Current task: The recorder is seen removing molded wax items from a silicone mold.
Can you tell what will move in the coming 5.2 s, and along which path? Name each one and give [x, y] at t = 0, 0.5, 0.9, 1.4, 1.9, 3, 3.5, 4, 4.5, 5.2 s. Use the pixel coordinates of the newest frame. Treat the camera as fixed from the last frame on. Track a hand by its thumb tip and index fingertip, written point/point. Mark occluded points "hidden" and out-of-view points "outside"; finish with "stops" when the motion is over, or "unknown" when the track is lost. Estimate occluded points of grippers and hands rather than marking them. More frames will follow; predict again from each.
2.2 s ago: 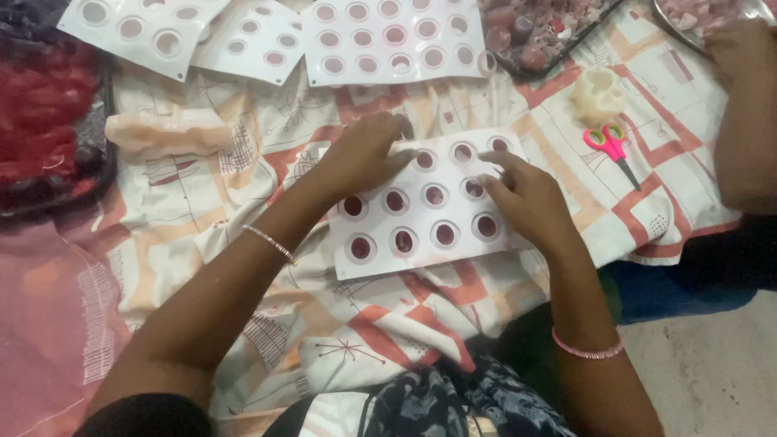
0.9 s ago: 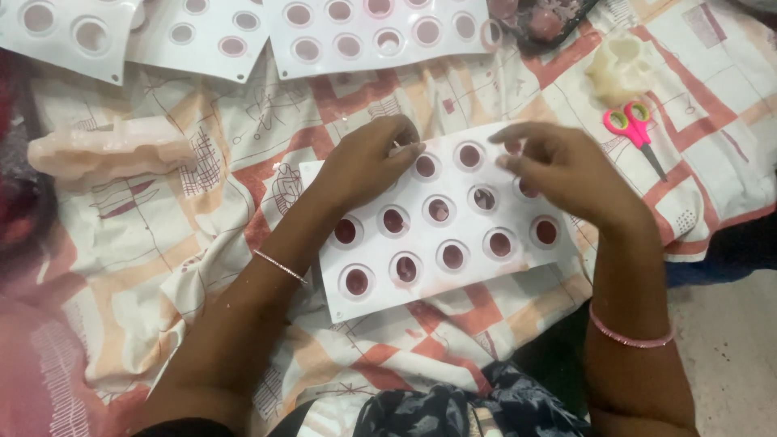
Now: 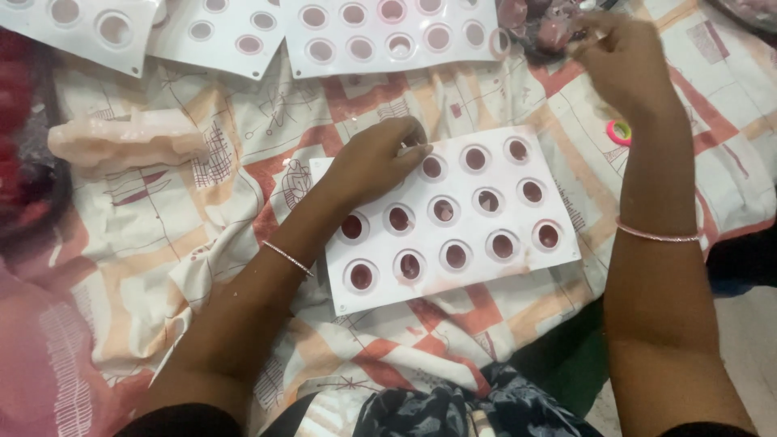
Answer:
white silicone mold with red wax: [443, 214] [445, 211] [443, 215] [445, 214] [447, 211] [421, 227] [452, 199] [437, 197] stops
pink molded wax piece: [517, 149] [517, 149] [518, 155] [520, 162] [521, 169] [385, 371] [385, 371] [385, 371] [309, 347] [206, 378]
pink molded wax piece: [548, 235] [548, 235] [552, 232] [552, 248] [554, 248] [505, 246] [540, 213] stops
pink molded wax piece: [531, 191] [531, 191] [540, 186] hidden hidden hidden [522, 173] stops
pink molded wax piece: [475, 158] [475, 158] [481, 163] hidden hidden hidden hidden [458, 147] stops
left hand: [427, 151]/[416, 147] [428, 157]/[420, 141] [457, 167]/[453, 126] [536, 155]/[557, 116] [546, 131]/[532, 141] [511, 180]/[475, 186] [535, 115]/[529, 91] [380, 287]/[371, 277] [343, 255]/[315, 289] [225, 194]/[240, 207]
right hand: [574, 50]/[573, 23] [551, 138]/[563, 123] [529, 162]/[539, 144] [511, 181]/[522, 135] [515, 184]/[527, 155] [520, 216]/[521, 212] [434, 383]/[424, 335] [424, 364]/[415, 331] [350, 406]/[329, 336] [225, 377]/[220, 352]

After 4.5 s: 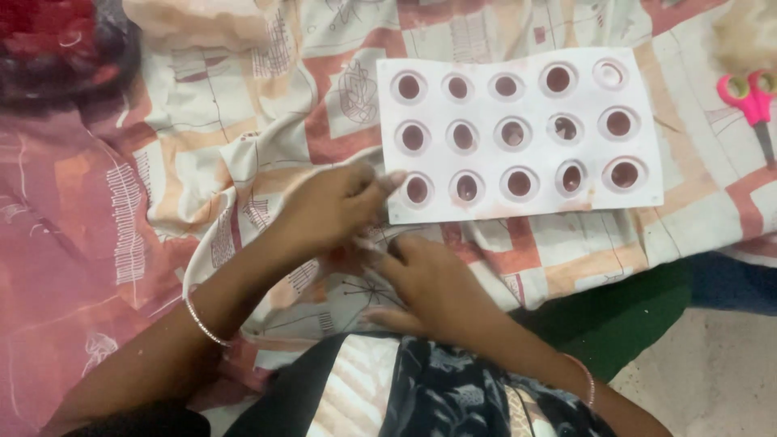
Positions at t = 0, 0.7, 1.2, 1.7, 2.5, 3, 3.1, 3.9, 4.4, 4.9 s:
white silicone mold with red wax: [515, 135] [515, 135] [515, 135] [515, 135] [496, 121] [507, 101] [503, 94] [531, 102] [528, 111] [527, 119]
pink molded wax piece: [346, 259] [253, 262] [395, 170] hidden hidden hidden hidden hidden hidden hidden
pink molded wax piece: [624, 175] [624, 175] [624, 175] [624, 175] [609, 165] [618, 154] [618, 142] [652, 143] [650, 134] [647, 130]
pink molded wax piece: [618, 123] [618, 123] [618, 123] [618, 123] [602, 111] [613, 100] [612, 86] [633, 92] hidden hidden
pink molded wax piece: [557, 79] [557, 79] [557, 79] [557, 79] [537, 63] [552, 46] [550, 32] [568, 42] [553, 52] [546, 54]
left hand: [396, 176]/[362, 205] [294, 92]/[305, 110] [325, 110]/[326, 127] [363, 132]/[358, 155] [399, 119]/[388, 152] [392, 105]/[410, 134] [390, 104]/[412, 127] [415, 120]/[437, 128] [435, 155]/[429, 187] [440, 180]/[434, 197]
right hand: [373, 318]/[366, 252] [269, 263]/[268, 243] [386, 182]/[378, 146] unknown

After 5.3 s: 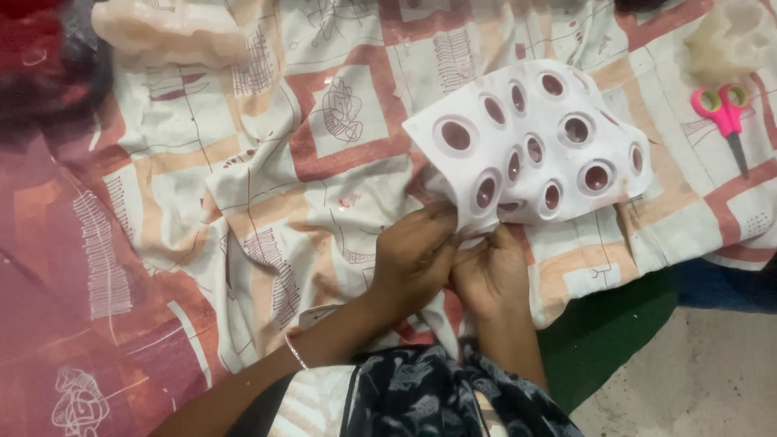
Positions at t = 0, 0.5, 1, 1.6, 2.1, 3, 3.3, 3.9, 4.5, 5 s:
white silicone mold with red wax: [532, 148] [526, 145] [520, 152] [504, 143] [473, 145] [460, 172] [454, 182] [447, 200] [455, 202] [413, 201]
pink molded wax piece: [636, 159] [636, 154] [632, 164] [616, 163] [587, 197] [569, 222] hidden hidden hidden hidden
pink molded wax piece: hidden hidden [606, 121] [595, 115] [583, 143] [570, 183] [564, 205] [551, 237] [553, 241] [499, 271]
pink molded wax piece: [552, 85] [549, 82] [546, 86] [531, 80] [527, 92] [522, 132] [520, 150] [517, 176] [528, 175] [521, 175]
left hand: [459, 234]/[457, 220] [454, 217]/[458, 233] [430, 201]/[441, 204] [412, 223]/[430, 142] [350, 208]/[371, 174] [522, 231]/[544, 216] [517, 245]/[533, 216] [520, 309]/[561, 247] [510, 283]/[525, 234] [523, 222]/[507, 209]
right hand: [493, 208]/[477, 194] [495, 211]/[476, 192] [500, 204]/[470, 190] [480, 204]/[445, 222] [578, 229]/[617, 180] [559, 265]/[580, 210] [552, 277]/[565, 226] [563, 292]/[558, 265] [542, 269]/[556, 276] [514, 299]/[506, 284]

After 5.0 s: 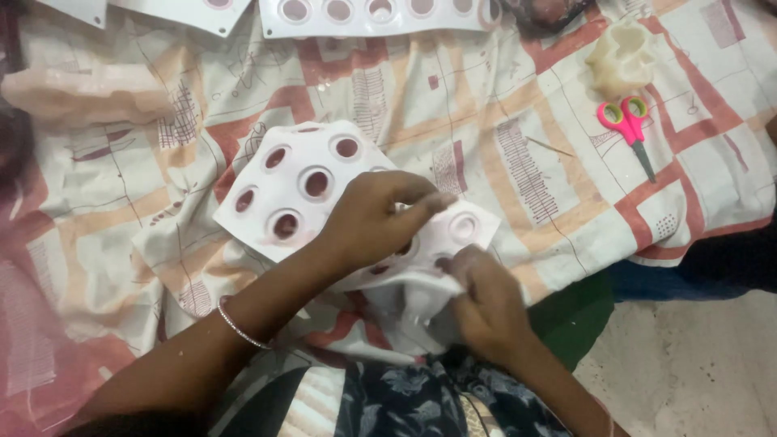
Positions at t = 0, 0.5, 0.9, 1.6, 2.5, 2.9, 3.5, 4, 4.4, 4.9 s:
white silicone mold with red wax: [358, 206] [356, 202] [359, 200] [370, 197] [371, 201] [355, 180] [350, 191] [338, 191] [345, 188] [347, 183]
pink molded wax piece: [444, 263] hidden hidden hidden [476, 222] [456, 203] hidden hidden hidden hidden
pink molded wax piece: [451, 173] [443, 178] [436, 182] hidden hidden [432, 166] [438, 180] [437, 180] [435, 181] hidden
left hand: [453, 213]/[441, 203] [449, 222]/[450, 207] [450, 233]/[457, 201] [447, 213]/[450, 198] [465, 268]/[461, 203] [417, 250]/[436, 209] [419, 245]/[428, 204] [426, 242]/[430, 186] [409, 218]/[424, 197] [409, 195]/[418, 184]
right hand: [462, 289]/[452, 275] [473, 256]/[470, 219] [436, 251]/[475, 210] [446, 236]/[468, 212] [454, 260]/[493, 239] [444, 245]/[471, 186] [485, 235]/[465, 192] [433, 238]/[463, 183] [425, 245]/[459, 182] [426, 215]/[464, 177]

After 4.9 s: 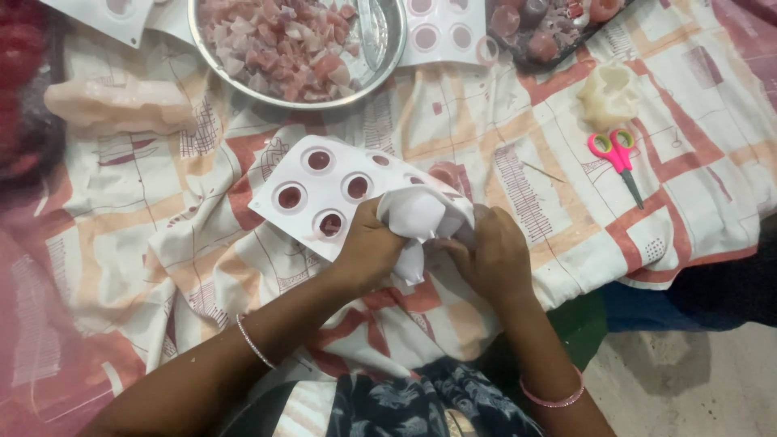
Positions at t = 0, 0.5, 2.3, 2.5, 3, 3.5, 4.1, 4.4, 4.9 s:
white silicone mold with red wax: [371, 202] [377, 198] [422, 248] [422, 248] [422, 258] [410, 258] [400, 237] [402, 210] [386, 207]
pink molded wax piece: [447, 177] [447, 177] [477, 145] [561, 65] hidden hidden hidden hidden hidden
pink molded wax piece: hidden hidden [488, 224] [488, 224] [485, 226] [482, 227] [470, 213] [471, 196] [463, 198]
left hand: [423, 220]/[432, 210] [441, 242]/[451, 215] [427, 85]/[431, 76] [538, 37]/[546, 18] [491, 159]/[463, 154] [479, 202]/[477, 190] [478, 199]/[472, 178] [490, 189]/[465, 179] [476, 163]/[460, 162]
right hand: [438, 241]/[474, 207] [462, 241]/[478, 249] [481, 145]/[476, 142] [572, 75]/[568, 55] [503, 210]/[506, 207] [504, 239]/[503, 194] [484, 236]/[480, 215] [479, 237]/[476, 212] [489, 236]/[489, 205]

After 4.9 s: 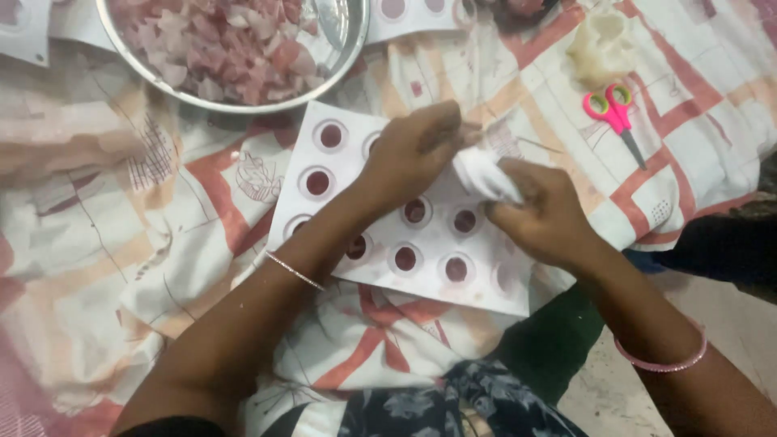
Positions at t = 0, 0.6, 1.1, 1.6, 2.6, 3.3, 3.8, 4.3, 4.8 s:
white silicone mold with red wax: [406, 216] [403, 186] [404, 180] [420, 191] [410, 197] [411, 194] [421, 202] [419, 198] [418, 196]
pink molded wax piece: [479, 178] [469, 182] [475, 158] [488, 161] hidden hidden hidden hidden hidden
left hand: [474, 127]/[453, 126] [484, 147]/[451, 146] [486, 138]/[456, 145] [483, 134]/[455, 140] [473, 130]/[447, 136] [486, 127]/[459, 131] [496, 138]/[470, 134] [494, 204]/[485, 163] [509, 188]/[490, 167]
right hand: [490, 203]/[485, 169] [491, 212]/[488, 165] [500, 200]/[513, 140] [490, 171]/[489, 145] [525, 208]/[493, 183] [477, 245]/[482, 214] [482, 239]/[484, 213] [471, 245]/[472, 220] [476, 245]/[474, 208]

